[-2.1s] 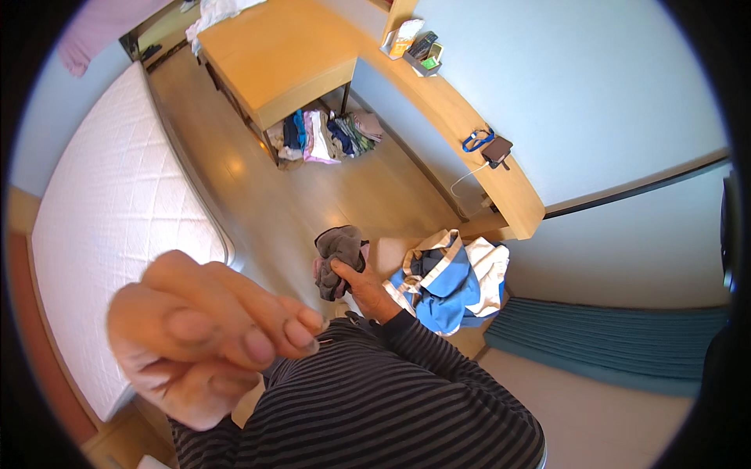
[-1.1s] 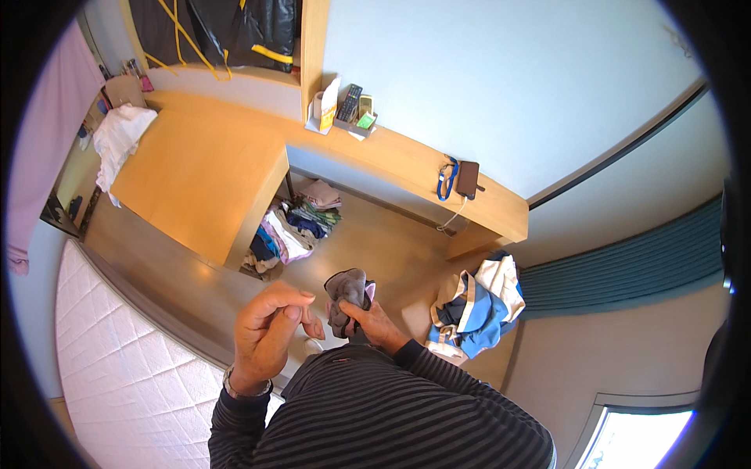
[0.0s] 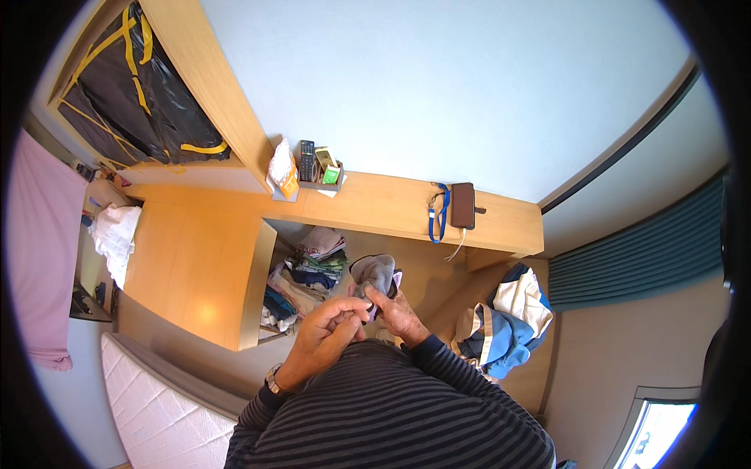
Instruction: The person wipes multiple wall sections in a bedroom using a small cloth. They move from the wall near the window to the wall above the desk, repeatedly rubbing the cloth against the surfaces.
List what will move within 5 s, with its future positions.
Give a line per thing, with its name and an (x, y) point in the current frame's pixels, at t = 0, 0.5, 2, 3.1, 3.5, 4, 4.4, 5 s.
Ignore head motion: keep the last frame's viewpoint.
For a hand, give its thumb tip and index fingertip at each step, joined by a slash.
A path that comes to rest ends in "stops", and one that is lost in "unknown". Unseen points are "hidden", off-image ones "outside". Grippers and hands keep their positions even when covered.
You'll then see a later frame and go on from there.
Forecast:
gray and purple cleaning cloth: (374, 279) (311, 255) (490, 99) outside outside (593, 18) outside (513, 62)
left hand: (354, 320)/(364, 306) (294, 260)/(291, 236) (494, 141)/(485, 100) (337, 19)/outside (419, 17)/outside (422, 23)/outside (402, 45)/(386, 17) (385, 67)/(382, 46)
right hand: (367, 287)/(359, 282) (300, 273)/(306, 265) (485, 122)/(504, 96) outside outside (567, 20)/(588, 12) outside (497, 77)/(502, 56)

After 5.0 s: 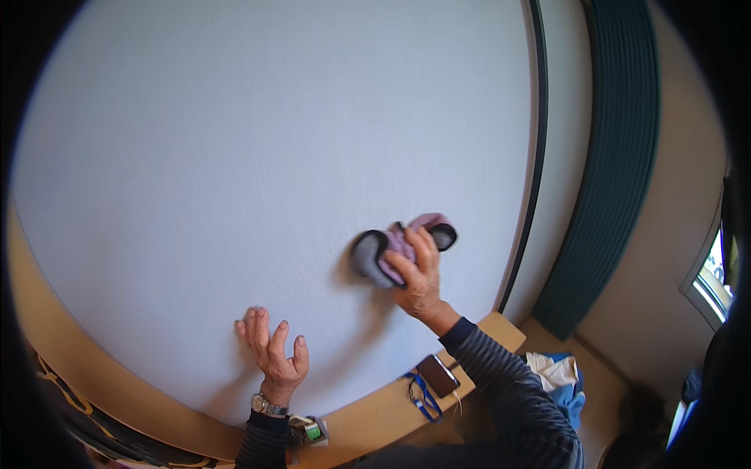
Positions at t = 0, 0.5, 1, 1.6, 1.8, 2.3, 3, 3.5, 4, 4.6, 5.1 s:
gray and purple cleaning cloth: (399, 249) (477, 212) (384, 270) (382, 303) (432, 285) (462, 287) (251, 315) (362, 162) (475, 182) (266, 317) (155, 354)
left hand: (298, 338)/(283, 322) (293, 329)/(281, 312) (303, 332)/(293, 310) (296, 347)/(289, 328) (301, 338)/(296, 321) (305, 336)/(303, 321) (245, 372)/(224, 351) (250, 322)/(231, 304) (247, 321)/(227, 302) (242, 386)/(217, 367) (162, 403)/(148, 384)
right hand: (394, 271)/(387, 254) (462, 230)/(478, 211) (360, 291)/(376, 269) (367, 323)/(379, 299) (412, 299)/(432, 281) (450, 290)/(466, 283) (245, 331)/(229, 315) (354, 196)/(353, 161) (459, 200)/(478, 178) (268, 336)/(247, 327) (174, 398)/(160, 382)

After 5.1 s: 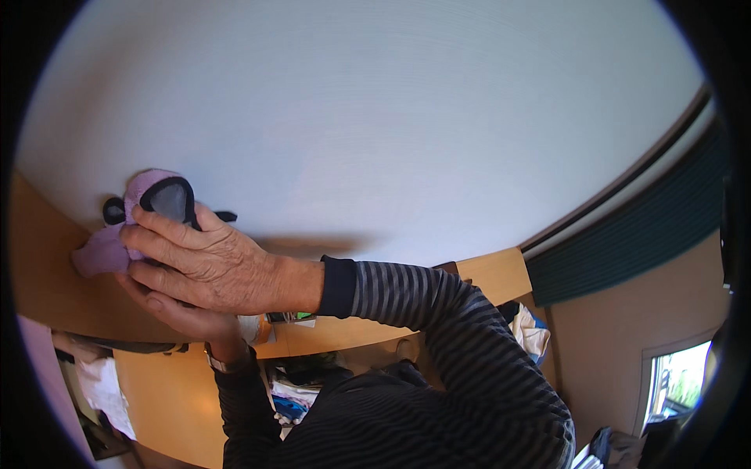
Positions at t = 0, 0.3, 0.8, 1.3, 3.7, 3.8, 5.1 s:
gray and purple cleaning cloth: (143, 219) (312, 142) (564, 178) (562, 147) (273, 30) (268, 64) (546, 171)
left hand: (146, 291)/(129, 255) (300, 234)/(237, 173) (548, 200)/(568, 190) (535, 160)/(560, 145) (245, 92)/(196, 47) (255, 127)/(205, 82) (532, 216)/(550, 190)
right hand: (165, 291)/(147, 268) (344, 241)/(351, 202) (532, 200)/(559, 193) (524, 183)/(551, 160) (300, 104)/(309, 74) (301, 135)/(309, 110) (527, 195)/(541, 175)

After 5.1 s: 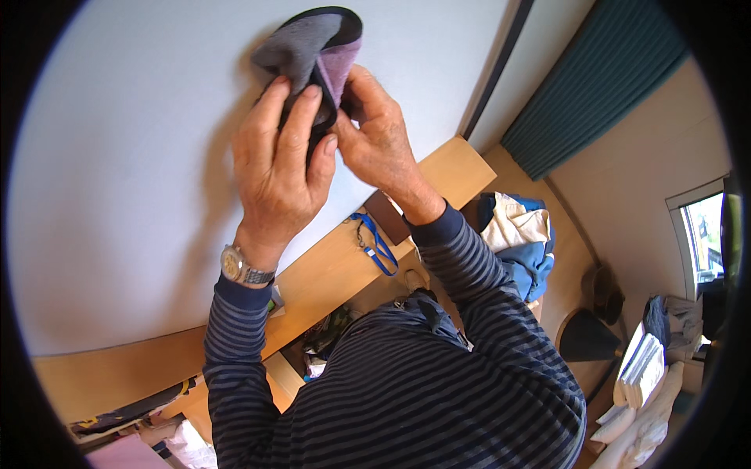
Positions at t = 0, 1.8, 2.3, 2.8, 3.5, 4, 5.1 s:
gray and purple cleaning cloth: (311, 64) (388, 21) hidden hidden (415, 65) (256, 12) (301, 181)
left hand: (324, 135)/(311, 90) (388, 43)/(421, 20) unknown
right hand: (323, 107)/(318, 72) (412, 47)/(414, 30) (308, 74)/(327, 8) (271, 114)/(258, 73) (459, 107)/(471, 79) (366, 106)/(378, 61) (387, 161)/(401, 123)

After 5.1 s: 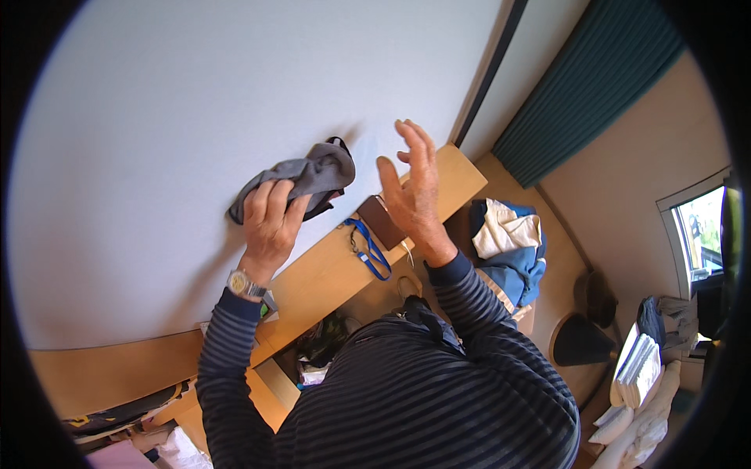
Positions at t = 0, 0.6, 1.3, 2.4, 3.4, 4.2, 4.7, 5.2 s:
gray and purple cleaning cloth: (299, 182) (306, 114) (200, 265) hidden (237, 243) (152, 109) (387, 49) (293, 140)
left hand: (296, 202)/(305, 188) (258, 159)/(272, 106) (199, 279)/(181, 273) unknown
right hand: (382, 163)/(397, 126) (413, 160)/(427, 127) (281, 240)/(271, 211) (420, 168)/(423, 143) (338, 254)/(337, 234) (341, 238)/(336, 220) (445, 185)/(447, 170) (404, 208)/(405, 193)

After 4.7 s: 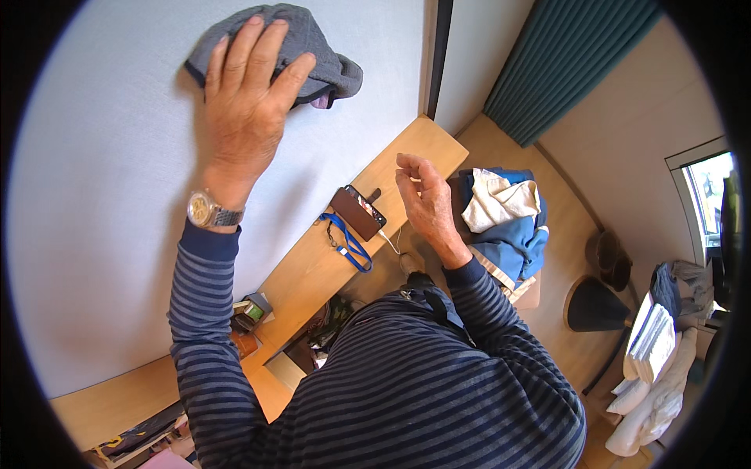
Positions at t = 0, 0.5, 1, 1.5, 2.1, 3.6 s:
gray and purple cleaning cloth: (272, 56) (211, 180) (112, 323) (37, 212) (261, 12) (245, 157)
left hand: (269, 76)/(307, 53) (217, 196)/(226, 184) (113, 328)/(99, 328) unknown
right hand: (399, 176)/(400, 159) (354, 209)/(353, 193) (267, 285)/(259, 273) (300, 202)/(295, 178) (307, 55)/outside (272, 186)/(266, 139)

